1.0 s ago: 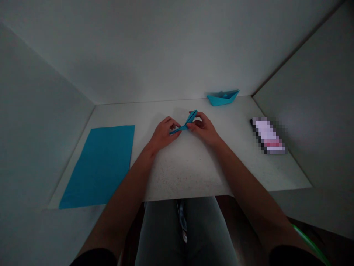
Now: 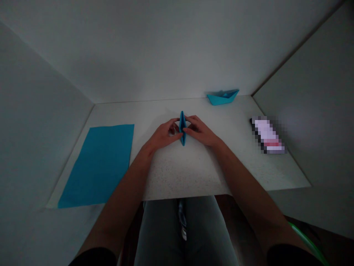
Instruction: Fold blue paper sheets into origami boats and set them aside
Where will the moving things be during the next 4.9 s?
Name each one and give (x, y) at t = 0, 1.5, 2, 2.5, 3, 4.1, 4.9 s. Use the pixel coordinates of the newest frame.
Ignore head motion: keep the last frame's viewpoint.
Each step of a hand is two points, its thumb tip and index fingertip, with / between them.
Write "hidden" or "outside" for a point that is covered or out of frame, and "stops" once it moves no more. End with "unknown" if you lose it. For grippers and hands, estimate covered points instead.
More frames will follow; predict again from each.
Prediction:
blue folded paper boat: (183, 128) (182, 113) (181, 120) (180, 118) (183, 116) (219, 107) (222, 106)
blue origami paper sheet: (101, 163) (101, 163) (101, 163) (101, 163) (101, 163) (101, 163) (133, 169)
left hand: (181, 134)/(182, 120) (166, 112)/(164, 116) (179, 122)/(175, 123) (159, 108)/(163, 115) (159, 108)/(167, 112) (156, 108)/(163, 113) (143, 205)/(143, 178)
right hand: (184, 130)/(179, 116) (197, 112)/(200, 115) (188, 124)/(194, 117) (200, 110)/(195, 124) (197, 118)/(198, 108) (229, 106)/(230, 104) (214, 112)/(213, 113)

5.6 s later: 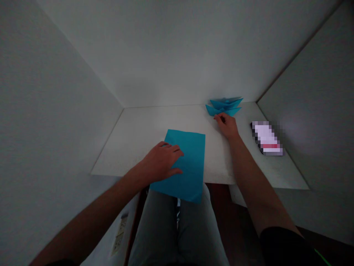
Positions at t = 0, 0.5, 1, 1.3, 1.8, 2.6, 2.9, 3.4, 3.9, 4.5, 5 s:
blue origami paper sheet: (181, 163) (183, 156) (189, 116) (191, 127) (191, 122) (186, 126) (185, 125) (185, 125) (184, 131) (186, 131) (185, 127)
left hand: (180, 171)/(183, 158) (166, 184)/(178, 177) (182, 100)/(174, 105) (191, 103)/(187, 105) (177, 119)/(175, 118) (169, 116)/(170, 116) (169, 115)/(171, 115) (173, 119)/(171, 114) (182, 129)/(181, 123) (185, 143)/(186, 131) (182, 135)/(184, 133)
right hand: (214, 115)/(215, 119) (213, 115)/(214, 120) (227, 114)/(202, 119) (204, 123)/(199, 120) (202, 118)/(202, 116) (200, 117)/(200, 116) (203, 112)/(201, 112) (196, 119)/(202, 110) (190, 126)/(189, 122) (191, 128)/(189, 128) (192, 139)/(189, 129)

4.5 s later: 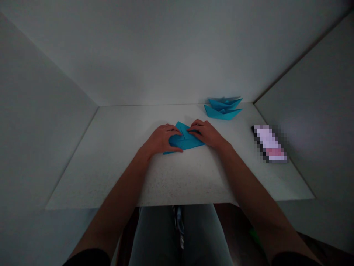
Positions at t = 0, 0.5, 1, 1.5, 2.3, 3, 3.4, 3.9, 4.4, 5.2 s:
blue origami paper sheet: (184, 138) (183, 133) (183, 135) (183, 135) (183, 135) (183, 124) (187, 123) (185, 133) (185, 134) (186, 137)
left hand: (182, 151)/(183, 137) (178, 142)/(181, 139) (178, 141)/(180, 136) (178, 145)/(181, 136) (175, 140)/(169, 130) (170, 127)/(166, 119) (168, 125)/(170, 122) (165, 133)/(170, 132) (169, 132)/(168, 122) (171, 138)/(171, 126)
right hand: (189, 133)/(185, 132) (190, 147)/(185, 134) (192, 140)/(188, 134) (194, 139)/(190, 136) (192, 137)/(196, 131) (196, 125)/(200, 118) (201, 123)/(199, 121) (202, 135)/(197, 132) (198, 131)/(196, 122) (198, 135)/(196, 122)

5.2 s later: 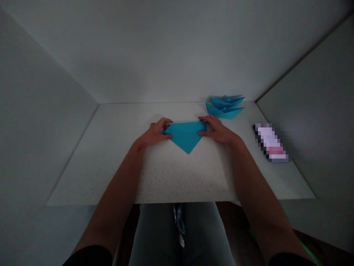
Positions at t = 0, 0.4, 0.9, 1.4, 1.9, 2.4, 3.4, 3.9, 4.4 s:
blue origami paper sheet: (187, 135) (187, 141) (189, 139) (189, 141) (189, 133) (188, 125) (187, 115) (185, 118) (186, 119)
left hand: (172, 136)/(172, 125) (172, 136)/(170, 132) (171, 139)/(173, 136) (173, 139)/(171, 133) (172, 130)/(172, 125) (169, 124)/(172, 120) (171, 124)/(168, 122) (172, 126)/(169, 122) (173, 128)/(171, 124)
right hand: (199, 134)/(197, 121) (198, 135)/(202, 131) (204, 137)/(202, 133) (203, 137)/(203, 132) (204, 128)/(204, 126) (206, 123)/(204, 117) (206, 120)/(207, 116) (200, 124)/(201, 119) (201, 120)/(203, 120)

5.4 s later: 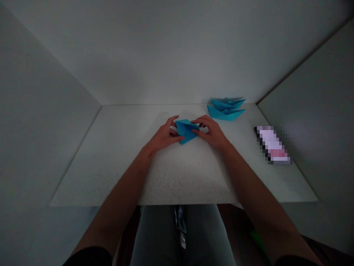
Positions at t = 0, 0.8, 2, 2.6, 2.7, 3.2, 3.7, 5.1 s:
blue origami paper sheet: (186, 131) (186, 135) (185, 126) (185, 133) (186, 133) (184, 129) (185, 127) (185, 123)
left hand: (182, 138)/(180, 118) (177, 133)/(173, 134) (178, 130)/(178, 121) (187, 142)/(186, 128) (188, 141)/(187, 127) (178, 130)/(182, 122) (180, 130)/(179, 122) (176, 120)/(174, 124)
right hand: (193, 130)/(190, 123) (194, 132)/(196, 130) (193, 131)/(192, 121) (185, 134)/(185, 121) (184, 135)/(183, 123) (190, 131)/(185, 119) (191, 129)/(190, 120) (192, 126)/(197, 125)

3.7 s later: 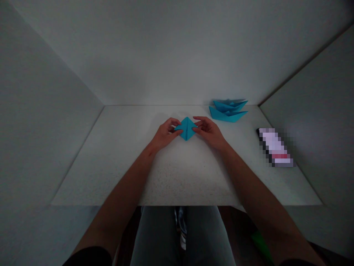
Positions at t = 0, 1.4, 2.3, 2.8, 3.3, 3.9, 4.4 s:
blue origami paper sheet: (187, 129) (186, 125) (188, 124) (218, 121) (216, 127) (220, 126) (224, 116)
left hand: (182, 132)/(181, 123) (178, 122)/(176, 126) (171, 115)/(175, 118) (162, 110)/(168, 117) (161, 110)/(168, 117) (163, 111)/(168, 118) (172, 118)/(172, 119)
right hand: (193, 130)/(191, 121) (194, 128)/(199, 126) (197, 129)/(197, 125) (230, 122)/(228, 120) (224, 124)/(219, 122) (225, 123)/(223, 121) (229, 119)/(227, 118)

